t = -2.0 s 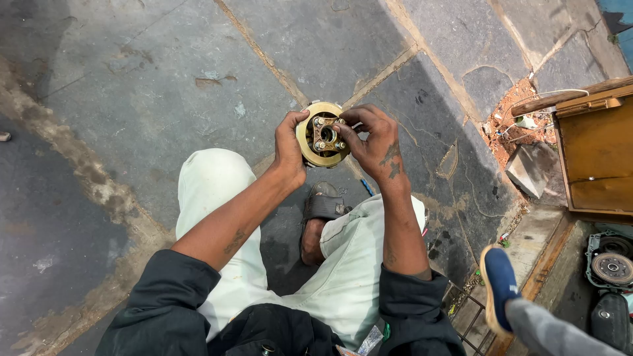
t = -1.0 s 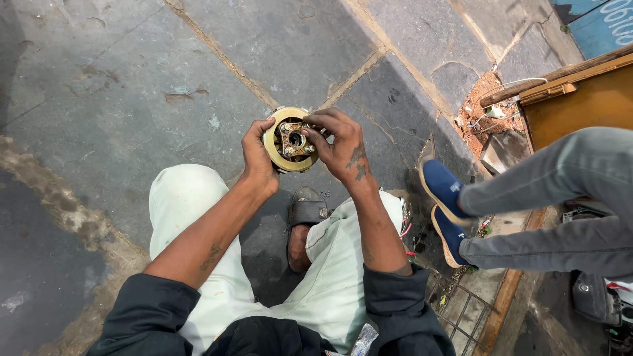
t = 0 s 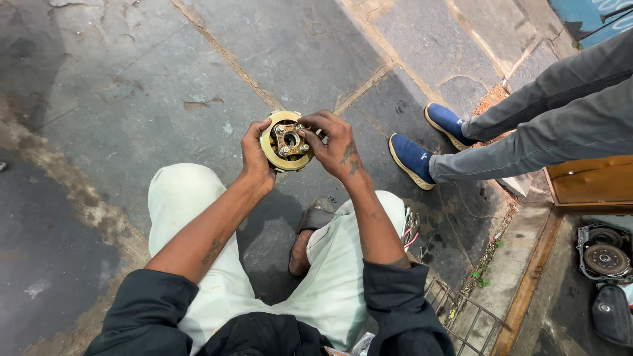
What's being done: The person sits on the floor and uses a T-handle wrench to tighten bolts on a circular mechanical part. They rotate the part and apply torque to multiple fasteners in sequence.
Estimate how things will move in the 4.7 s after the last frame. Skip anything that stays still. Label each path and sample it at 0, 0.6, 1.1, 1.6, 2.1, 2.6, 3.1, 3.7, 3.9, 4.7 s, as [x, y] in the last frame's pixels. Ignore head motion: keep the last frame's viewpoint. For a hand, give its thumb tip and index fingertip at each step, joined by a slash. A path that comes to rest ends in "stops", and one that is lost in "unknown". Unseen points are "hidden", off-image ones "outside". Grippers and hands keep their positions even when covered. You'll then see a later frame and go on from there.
round brass-coloured clutch assembly: [289, 140] [289, 148] [288, 144] [281, 145] stops
left hand: [265, 120]/[284, 123] [284, 145]/[286, 132] [288, 143]/[288, 136] [279, 151]/[281, 141] [276, 151]/[279, 141] [277, 151]/[279, 142] [275, 151]/[278, 142] stops
right hand: [300, 131]/[299, 119] [303, 138]/[301, 128] [302, 136]/[298, 124] [296, 137]/[289, 123] [292, 138]/[291, 127] [291, 138]/[290, 126] [291, 139]/[289, 125] [291, 139]/[288, 127] [289, 139]/[289, 129] [288, 142]/[284, 125]

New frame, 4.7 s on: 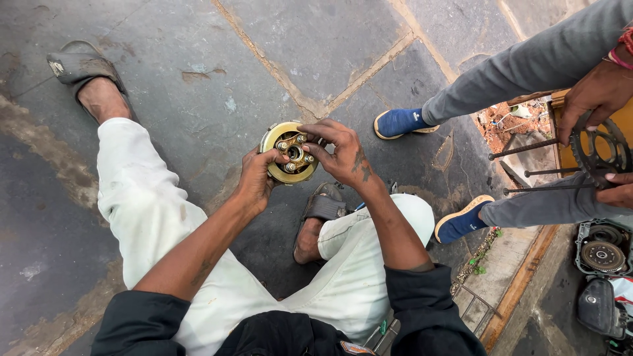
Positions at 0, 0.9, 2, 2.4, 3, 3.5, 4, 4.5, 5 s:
round brass-coloured clutch assembly: [290, 152] [284, 142] [282, 140] [282, 145] [308, 141] [309, 134] [301, 133] stops
left hand: [285, 158]/[285, 145] [278, 148]/[280, 134] [276, 146]/[278, 134] [275, 147]/[279, 136] [306, 151]/[305, 138] [299, 138]/[306, 125] [281, 115]/[300, 115] [282, 118]/[299, 116] [278, 119]/[295, 115]
right hand: [302, 148]/[299, 128] [303, 158]/[306, 143] [301, 156]/[302, 141] [304, 157]/[300, 142] [330, 151]/[328, 137] [329, 146]/[328, 129] [319, 145]/[318, 128] [318, 141]/[320, 128] [314, 142]/[318, 128]

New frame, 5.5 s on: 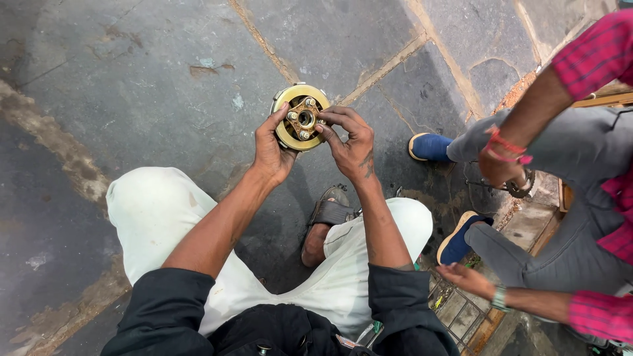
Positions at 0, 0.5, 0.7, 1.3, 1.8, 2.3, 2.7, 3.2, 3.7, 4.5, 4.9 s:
round brass-coloured clutch assembly: [302, 117] [300, 116] [299, 117] [300, 115] [301, 108] [308, 109] [312, 115] [316, 128] [322, 142] stops
left hand: [281, 106]/[300, 104] [277, 104]/[296, 101] [277, 104]/[296, 101] [278, 102]/[297, 99] [279, 93]/[298, 89] [288, 93]/[303, 92] [295, 98]/[311, 97] [299, 108]/[317, 109] [305, 127]/[318, 130] stops
right hand: [317, 129]/[319, 114] [315, 129]/[317, 114] [313, 134]/[316, 111] [298, 150]/[301, 125] [297, 136]/[306, 122] [302, 139]/[306, 123] [301, 142]/[311, 126] [311, 151]/[313, 138] [316, 165]/[323, 152] [311, 171]/[324, 155] [312, 168]/[320, 154]

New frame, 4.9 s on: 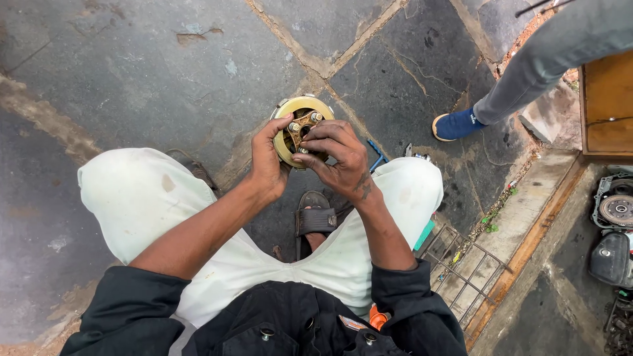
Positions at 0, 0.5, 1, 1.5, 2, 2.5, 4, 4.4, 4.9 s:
round brass-coloured clutch assembly: [304, 131] [304, 138] [302, 141] [303, 142] [306, 142] [304, 143] [358, 157] [385, 155] [388, 148]
left hand: [283, 116]/[301, 117] [283, 119]/[305, 120] [284, 121]/[303, 122] [284, 122]/[303, 125] [286, 121]/[305, 124] [284, 120]/[300, 124] [343, 131]/[358, 134] [375, 132]/[385, 137] [382, 127]/[387, 132]
right hand: [295, 162]/[302, 145] [299, 143]/[300, 126] [298, 146]/[298, 128] [298, 146]/[301, 130] [299, 145]/[305, 129] [299, 145]/[301, 130] [393, 179]/[399, 172] [364, 190]/[385, 176] [365, 193]/[373, 187]

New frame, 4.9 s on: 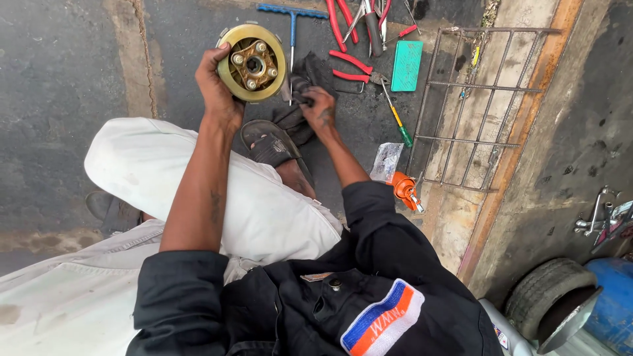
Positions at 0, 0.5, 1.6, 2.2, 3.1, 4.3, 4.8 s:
round brass-coloured clutch assembly: [252, 63] [251, 67] [234, 71] [118, 175] [76, 154] [72, 153] [66, 140]
blue T-handle wrench: [292, 51] [292, 51] [290, 57] [130, 5] outside [2, 18] outside
dark cloth rag: [309, 91] [357, 153] [357, 169] [357, 169] hidden hidden hidden
left hand: [221, 47]/[236, 45] [224, 52]/[238, 52] [202, 59]/[225, 52] [49, 182]/[91, 157] [28, 148]/[66, 142] [35, 144]/[69, 145] [18, 131]/[55, 127]
right hand: [302, 104]/[304, 92] [343, 121]/[347, 112] [284, 58]/[287, 47] outside outside outside outside

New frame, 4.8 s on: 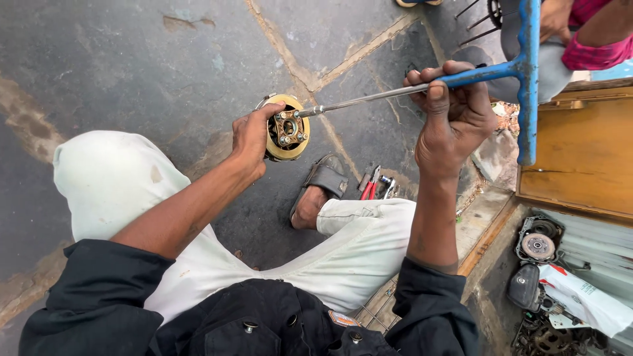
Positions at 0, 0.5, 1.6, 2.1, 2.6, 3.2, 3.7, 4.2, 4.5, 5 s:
round brass-coloured clutch assembly: [285, 128] [290, 130] [307, 123] [305, 119] [303, 119] [302, 119] [302, 120] [302, 116] [302, 112] [312, 97]
blue T-handle wrench: [430, 86] [439, 100] [476, 92] [457, 88] [457, 68] [455, 66] [450, 68] [451, 66] [454, 63] [449, 36]
left hand: [280, 105]/[284, 116] [285, 110]/[289, 121] [302, 103]/[307, 114] [299, 99]/[304, 108] [296, 97]/[301, 106] [294, 97]/[301, 104] [293, 97]/[300, 104] [292, 95]/[298, 100] [297, 94]/[300, 97] [314, 78]/[308, 81]
right hand: [435, 86]/[447, 67] [440, 96]/[456, 79] [425, 93]/[437, 79] [406, 90]/[414, 73] [407, 80]/[416, 57] [404, 78]/[414, 58] [398, 79]/[409, 65] [396, 79]/[408, 64] [402, 76]/[419, 46] [411, 51]/[420, 29]

